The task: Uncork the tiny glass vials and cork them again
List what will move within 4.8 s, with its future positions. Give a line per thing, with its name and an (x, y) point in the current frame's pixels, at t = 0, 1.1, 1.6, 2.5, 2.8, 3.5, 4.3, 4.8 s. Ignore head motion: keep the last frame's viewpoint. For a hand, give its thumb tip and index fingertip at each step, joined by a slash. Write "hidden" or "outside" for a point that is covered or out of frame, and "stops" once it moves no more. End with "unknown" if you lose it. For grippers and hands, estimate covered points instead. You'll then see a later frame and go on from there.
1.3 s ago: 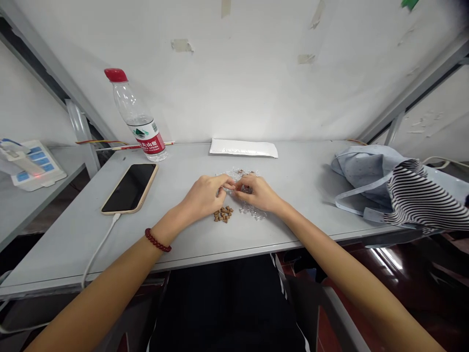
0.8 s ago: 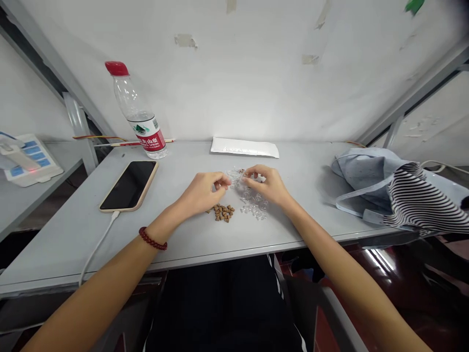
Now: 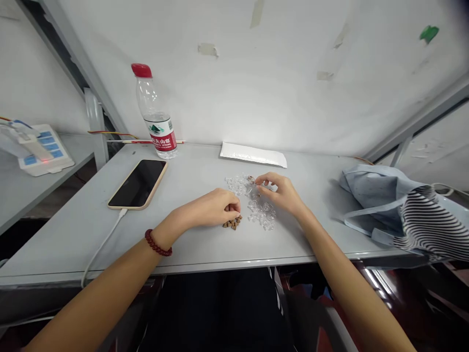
tiny glass vial: hidden (244, 195) (244, 196) (246, 192) (248, 191) (250, 191) (253, 185) hidden
small cork: hidden (234, 203) (238, 198) (243, 196) (247, 194) (247, 193) (252, 187) hidden
left hand: (234, 214)/(238, 221) (236, 206)/(236, 205) (241, 202)/(238, 198) (243, 198)/(243, 201) (247, 196)/(245, 201) (251, 201)/(243, 202) (240, 202)/(238, 207) (234, 214)/(237, 220)
right hand: (260, 186)/(254, 184) (247, 199)/(243, 199) (249, 199)/(244, 199) (253, 192)/(245, 198) (253, 192)/(245, 199) (254, 189)/(254, 201) (252, 184)/(251, 194) (260, 189)/(256, 191)

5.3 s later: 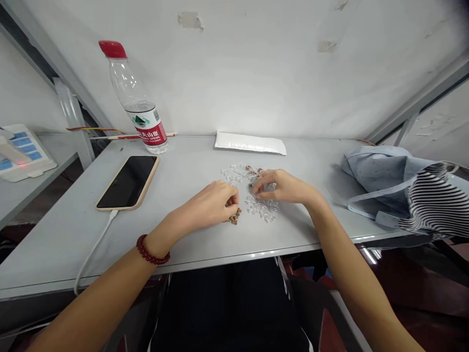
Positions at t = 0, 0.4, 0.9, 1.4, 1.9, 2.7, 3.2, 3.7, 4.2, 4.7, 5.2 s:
tiny glass vial: (254, 193) (253, 192) (252, 185) (249, 182) (250, 190) (252, 183) (251, 181) stops
small cork: hidden (239, 197) (249, 182) (247, 182) (248, 191) (249, 182) (248, 180) (248, 181) stops
left hand: (234, 204)/(235, 211) (236, 196)/(237, 203) (248, 182)/(248, 185) (246, 183)/(250, 187) (245, 192)/(246, 199) (249, 182)/(251, 183) (246, 181)/(253, 180) (247, 182)/(252, 184) (247, 186)/(259, 175) (249, 186)/(255, 179) (230, 180)/(242, 166)
right hand: (259, 196)/(254, 197) (259, 195)/(255, 194) (251, 188)/(251, 188) (250, 185)/(249, 185) (251, 195)/(250, 194) (250, 189)/(250, 189) (251, 187)/(248, 186) (250, 189)/(247, 189) (251, 182)/(248, 181) (249, 182)/(247, 182) (252, 180)/(251, 179)

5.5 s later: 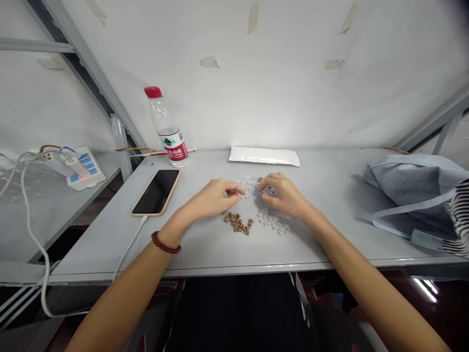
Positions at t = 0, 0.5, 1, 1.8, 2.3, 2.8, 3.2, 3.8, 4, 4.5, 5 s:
tiny glass vial: hidden hidden hidden (249, 196) (249, 194) (251, 196) (257, 194) (259, 185) (261, 189) hidden hidden
small cork: hidden hidden hidden (238, 208) (243, 209) (249, 200) (257, 195) (252, 203) stops
left hand: (237, 197)/(246, 197) (238, 218)/(242, 223) (234, 219)/(238, 224) (235, 210)/(239, 213) (239, 212)/(239, 216) (249, 200)/(246, 202) (256, 194)/(248, 198) (250, 220)/(249, 217) (253, 224)/(254, 222) (250, 220)/(250, 222) (250, 214)/(254, 218)
right hand: (264, 195)/(261, 194) (254, 197)/(248, 196) (248, 199)/(246, 199) (251, 198)/(248, 197) (252, 197)/(249, 196) (253, 198)/(251, 196) (259, 195)/(258, 191) (262, 187)/(260, 187) (265, 191)/(263, 194) (262, 179)/(260, 179) (250, 190)/(249, 190)

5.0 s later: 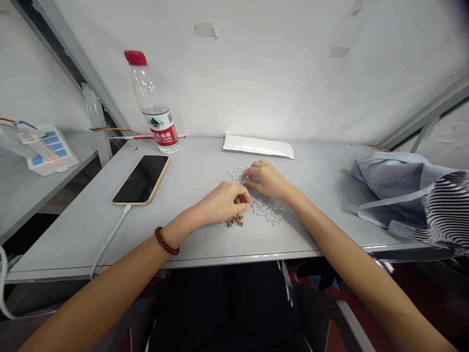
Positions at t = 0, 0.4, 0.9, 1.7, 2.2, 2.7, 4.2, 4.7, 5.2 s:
tiny glass vial: hidden hidden (253, 183) (246, 176) (246, 172) (252, 180) hidden hidden hidden
small cork: (248, 201) (243, 182) (243, 180) (243, 173) (244, 170) hidden hidden hidden hidden
tiny glass vial: hidden hidden hidden hidden hidden hidden (247, 165) (241, 173) (243, 176)
small cork: hidden hidden hidden hidden hidden hidden (242, 180) (238, 168) (240, 171)
left hand: (245, 205)/(249, 209) (241, 186)/(244, 185) (244, 184)/(245, 180) (245, 175)/(244, 173) (244, 172)/(244, 162) (246, 210)/(249, 211) (243, 180)/(244, 184) (240, 167)/(239, 167) (242, 170)/(242, 172)
right hand: (245, 181)/(243, 180) (253, 177)/(247, 180) (257, 187)/(252, 187) (249, 182)/(244, 181) (248, 175)/(243, 177) (257, 183)/(255, 186) (252, 161)/(246, 160) (244, 178)/(241, 170) (247, 181)/(254, 175)

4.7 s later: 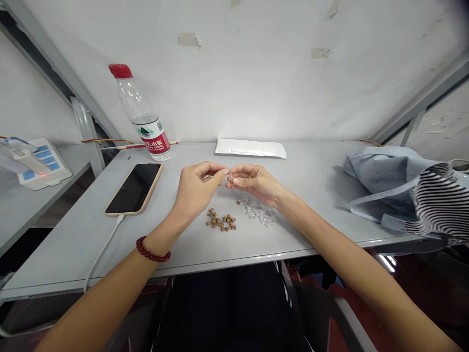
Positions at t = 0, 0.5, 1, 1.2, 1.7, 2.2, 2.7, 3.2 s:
tiny glass vial: (229, 177) (232, 180) (231, 182) (231, 181) (243, 179) hidden hidden hidden
small cork: (226, 172) (229, 175) (231, 178) (232, 178) (242, 177) hidden hidden hidden
left hand: (228, 171)/(228, 172) (230, 174)/(231, 176) (219, 180)/(237, 178) (215, 182)/(238, 178) (230, 205)/(237, 197) (232, 222)/(230, 227) (222, 187)/(224, 190) (233, 181)/(228, 181)
right hand: (233, 182)/(230, 174) (235, 185)/(243, 178) (233, 185)/(248, 173) (233, 184)/(248, 172) (245, 181)/(248, 174) (235, 183)/(233, 179) (233, 181)/(230, 182) (237, 178)/(228, 181)

